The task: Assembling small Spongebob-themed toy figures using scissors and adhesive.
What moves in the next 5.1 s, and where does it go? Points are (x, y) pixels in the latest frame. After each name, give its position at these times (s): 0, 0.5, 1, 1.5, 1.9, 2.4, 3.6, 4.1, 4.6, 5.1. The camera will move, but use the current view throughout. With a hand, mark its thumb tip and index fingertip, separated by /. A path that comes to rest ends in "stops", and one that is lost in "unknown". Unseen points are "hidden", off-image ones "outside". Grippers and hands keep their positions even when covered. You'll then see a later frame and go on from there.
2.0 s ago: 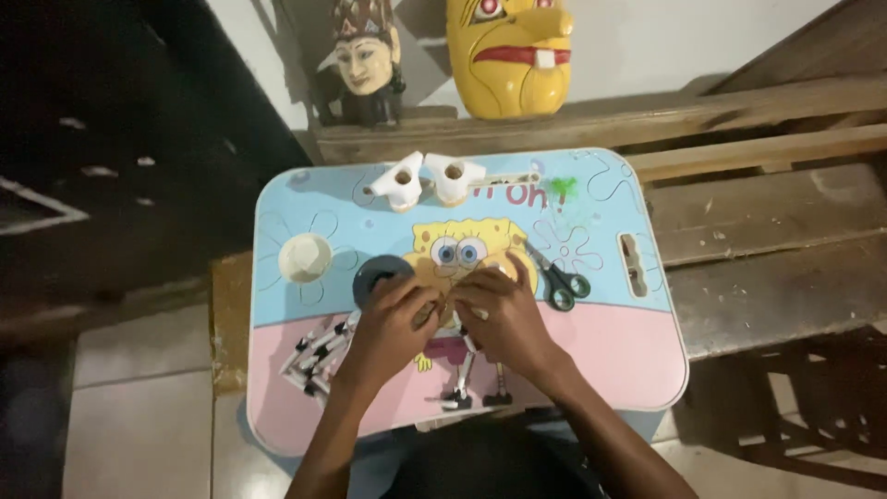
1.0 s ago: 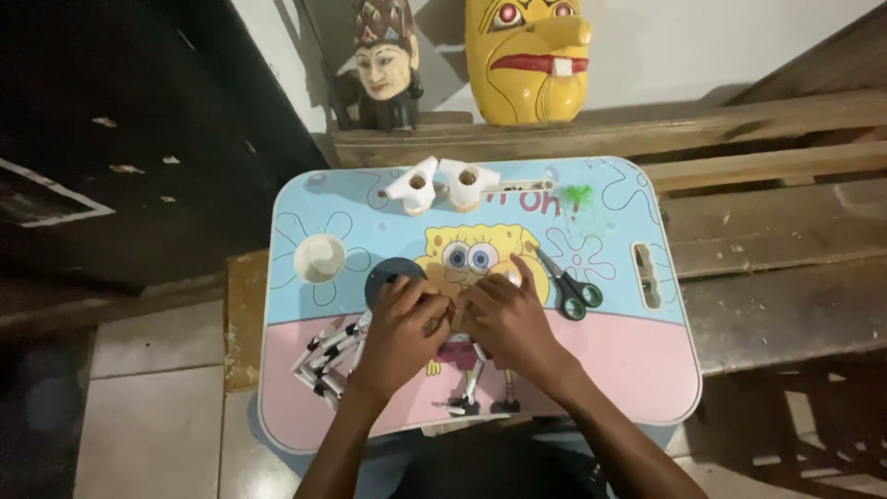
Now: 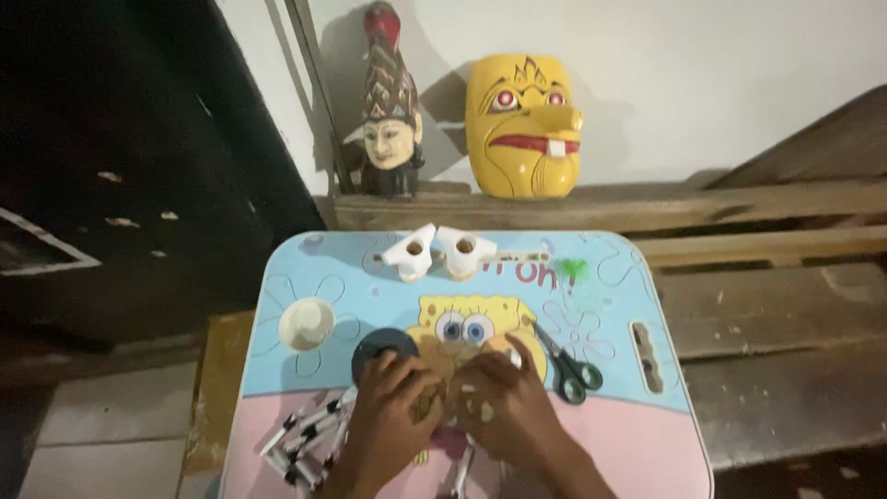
white puppet torso with jointed arms: (504, 367) (507, 365) (505, 366) (510, 363) (515, 367) (514, 364) (485, 345) stops
dark round thread spool: (384, 358) (384, 358) (384, 358) (384, 358) (384, 358) (384, 358) (384, 358) (384, 358) (384, 358) (393, 334)
left hand: (437, 395)/(437, 389) (446, 391)/(442, 375) (434, 396)/(445, 359) (435, 383)/(439, 382) (432, 376)/(431, 379) (424, 376)/(426, 373) (451, 342)/(447, 342) (452, 339)/(450, 340) (441, 331)/(444, 328) (456, 341)/(457, 336)
right hand: (463, 404)/(458, 401) (461, 388)/(459, 382) (462, 386)/(458, 390) (460, 382)/(462, 389) (473, 381)/(467, 382) (473, 379)/(466, 377) (457, 343)/(454, 335) stops

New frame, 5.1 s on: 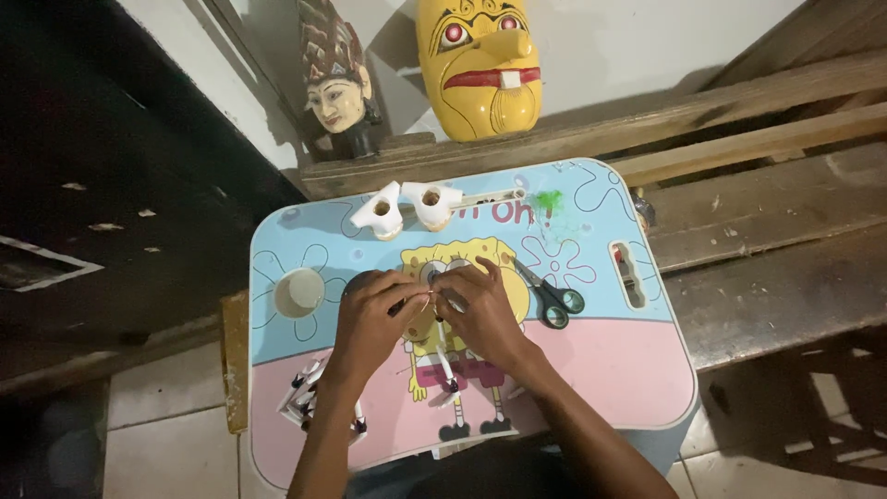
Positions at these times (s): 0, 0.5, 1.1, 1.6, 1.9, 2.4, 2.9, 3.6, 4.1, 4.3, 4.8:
white puppet torso with jointed arms: (462, 294) (462, 296) (458, 313) (456, 316) (460, 321) (460, 323) (458, 322) stops
dark round thread spool: (370, 295) (372, 295) (387, 289) (386, 290) (386, 291) (386, 299) (387, 303) (392, 299) (392, 301) stops
left hand: (428, 294)/(429, 289) (425, 298)/(426, 296) (410, 280)/(417, 273) (412, 283)/(412, 275) (414, 285)/(415, 280) (415, 289)/(417, 288) (416, 291)/(415, 292) (417, 291)/(416, 288) (415, 292)/(417, 292) (414, 294)/(416, 293) (414, 303)/(412, 297)
right hand: (438, 297)/(435, 291) (440, 299)/(431, 293) (436, 270)/(423, 266) (434, 278)/(428, 277) (430, 280)/(423, 278) (432, 281)/(427, 274) (432, 283)/(424, 271) (428, 280)/(422, 272) (425, 290)/(419, 279) (424, 289)/(420, 283) (428, 287)/(429, 279)

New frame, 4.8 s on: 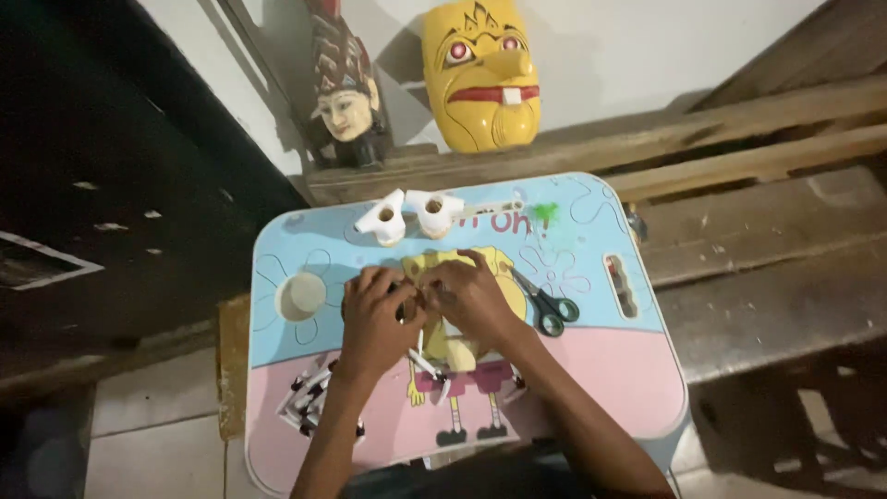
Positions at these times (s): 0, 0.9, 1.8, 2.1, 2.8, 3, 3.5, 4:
black-handled scissors: (543, 302) (543, 302) (540, 296) (525, 282) (461, 325) (456, 321) stops
right hand: (429, 290)/(431, 283) (429, 293)/(424, 291) (551, 320)/(556, 295) (542, 301)/(548, 295) (475, 348)/(469, 318) (465, 350)/(461, 320) (451, 343)/(450, 318) (469, 337)/(452, 312)

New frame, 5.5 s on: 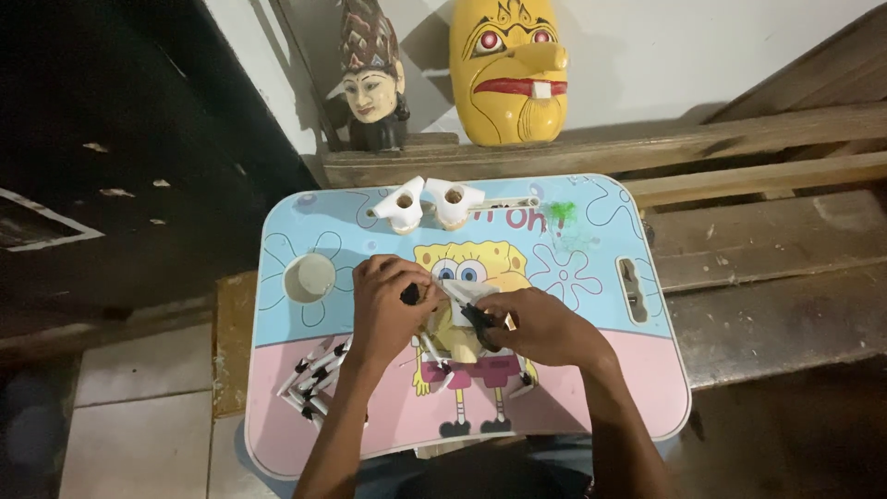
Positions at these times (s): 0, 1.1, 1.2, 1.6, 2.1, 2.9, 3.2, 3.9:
black-handled scissors: (473, 315) (520, 281) (516, 283) (532, 282) stops
white puppet torso with jointed arms: (462, 313) (468, 311) (468, 310) (463, 310) (469, 315) (476, 317) (478, 322) (478, 324)
dark round thread spool: (406, 294) (407, 296) (407, 295) (403, 296) (384, 294) (359, 292) stops
left hand: (432, 283)/(428, 290) (433, 287)/(433, 289) (433, 290)/(433, 289) (415, 298)/(421, 283) (399, 289)/(402, 281) (440, 286)/(438, 287) (435, 288)/(431, 290) (444, 289)/(444, 289)
right hand: (490, 331)/(472, 316) (531, 308)/(532, 282) (533, 307)/(530, 279) (444, 295)/(446, 268) (454, 294)/(441, 281) (456, 298)/(449, 281) (455, 289)/(451, 281) (451, 292)/(448, 285)

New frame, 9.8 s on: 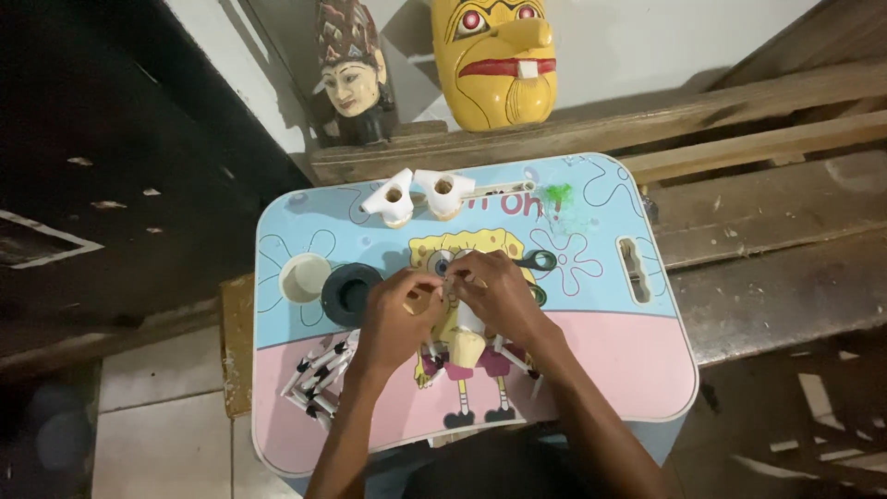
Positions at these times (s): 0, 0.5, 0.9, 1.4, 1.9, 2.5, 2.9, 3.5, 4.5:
left hand: (438, 293)/(443, 283) (444, 290)/(444, 281) (444, 284)/(445, 281) (447, 281)/(446, 278) (445, 284)/(444, 281) (444, 271)/(449, 269) (441, 274)/(444, 277) (430, 265)/(434, 270) (435, 269)/(436, 269)
right hand: (452, 281)/(445, 270) (456, 273)/(448, 261) (457, 271)/(452, 258) (459, 264)/(453, 260) (468, 257)/(463, 252) (464, 257)/(461, 252) (511, 255)/(500, 241) (537, 274)/(533, 255) (537, 291)/(528, 263)

